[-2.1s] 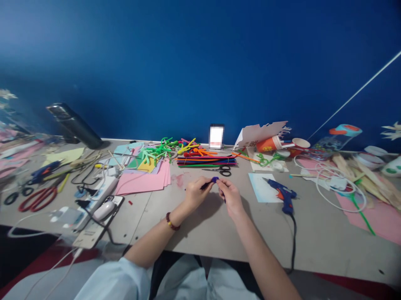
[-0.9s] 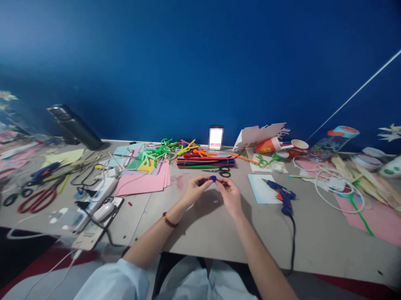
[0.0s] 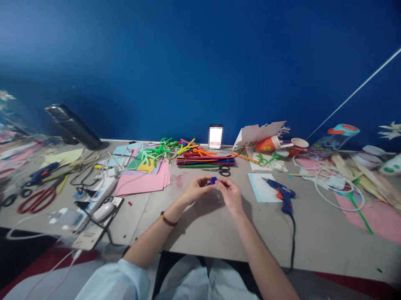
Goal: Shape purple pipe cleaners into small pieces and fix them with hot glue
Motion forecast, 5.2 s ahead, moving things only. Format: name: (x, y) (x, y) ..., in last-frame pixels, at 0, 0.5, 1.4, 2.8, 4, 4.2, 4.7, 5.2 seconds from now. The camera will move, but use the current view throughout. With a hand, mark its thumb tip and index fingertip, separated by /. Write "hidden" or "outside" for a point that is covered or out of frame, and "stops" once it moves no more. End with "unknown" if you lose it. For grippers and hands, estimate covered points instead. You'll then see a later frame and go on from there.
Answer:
left hand: (215, 185)/(215, 180) (211, 181)/(213, 177) (212, 182)/(214, 187) (211, 181)/(209, 188) (214, 186)/(213, 185) (212, 184)/(214, 185) (214, 183)/(213, 189) (212, 187)/(212, 193)

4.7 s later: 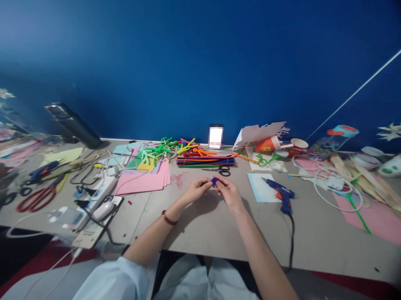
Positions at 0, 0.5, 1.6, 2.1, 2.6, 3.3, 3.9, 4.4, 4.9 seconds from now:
purple pipe cleaner bundle with a coiled head: (212, 182) (211, 185) (210, 183) (211, 182) (210, 183) (206, 190) stops
left hand: (214, 183)/(213, 189) (211, 186)/(211, 192) (213, 185)/(217, 179) (214, 184)/(213, 180) (212, 183)/(213, 180) (211, 186)/(214, 189) (213, 185)/(215, 187) (212, 183)/(215, 187) (212, 184)/(214, 181)

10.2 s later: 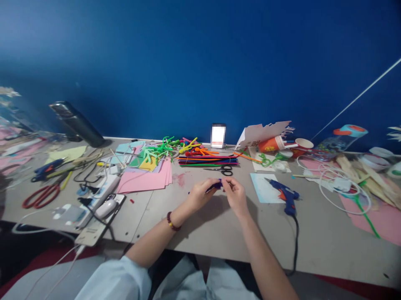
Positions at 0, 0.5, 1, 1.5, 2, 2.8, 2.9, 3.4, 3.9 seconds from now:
purple pipe cleaner bundle with a coiled head: (215, 186) (213, 184) (209, 188) (207, 178) (215, 162) stops
left hand: (217, 188)/(220, 183) (220, 188)/(213, 180) (216, 182)/(215, 179) (211, 168)/(212, 169) (222, 165)/(218, 162) (215, 163)/(218, 163) stops
right hand: (223, 180)/(221, 182) (219, 181)/(220, 181) (218, 183)/(216, 177) (217, 169)/(213, 167) (221, 164)/(218, 160) (220, 164)/(218, 159) (220, 164)/(218, 159) (220, 165)/(218, 161) (220, 165)/(216, 161)

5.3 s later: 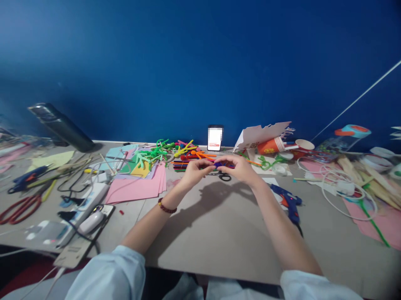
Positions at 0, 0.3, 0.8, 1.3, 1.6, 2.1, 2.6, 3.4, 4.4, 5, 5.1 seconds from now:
purple pipe cleaner bundle with a coiled head: (215, 166) (215, 165) (214, 166) (209, 171) (209, 171) (208, 171) (208, 173) (209, 173) (211, 167) stops

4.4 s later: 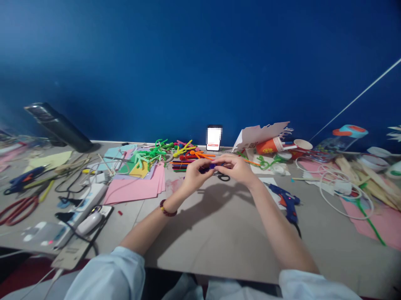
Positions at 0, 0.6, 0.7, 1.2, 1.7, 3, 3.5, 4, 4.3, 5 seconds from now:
purple pipe cleaner bundle with a coiled head: (209, 167) (209, 167) (209, 167) (209, 173) (209, 176) (209, 168) (206, 173) (206, 173) (205, 175) (209, 208)
left hand: (216, 169)/(215, 164) (215, 170)/(215, 163) (216, 170)/(216, 164) (213, 174)/(214, 169) (211, 178)/(213, 174) (217, 171)/(216, 166) (209, 169)/(211, 165) (210, 166)/(210, 163) (204, 163)/(205, 165) (217, 198)/(219, 199)
right hand: (216, 167)/(212, 162) (217, 166)/(214, 164) (217, 165)/(214, 164) (220, 164)/(214, 164) (214, 178)/(209, 171) (216, 168)/(214, 165) (226, 157)/(222, 156) (222, 162)/(218, 161) (232, 158)/(227, 157) (218, 200)/(213, 194)

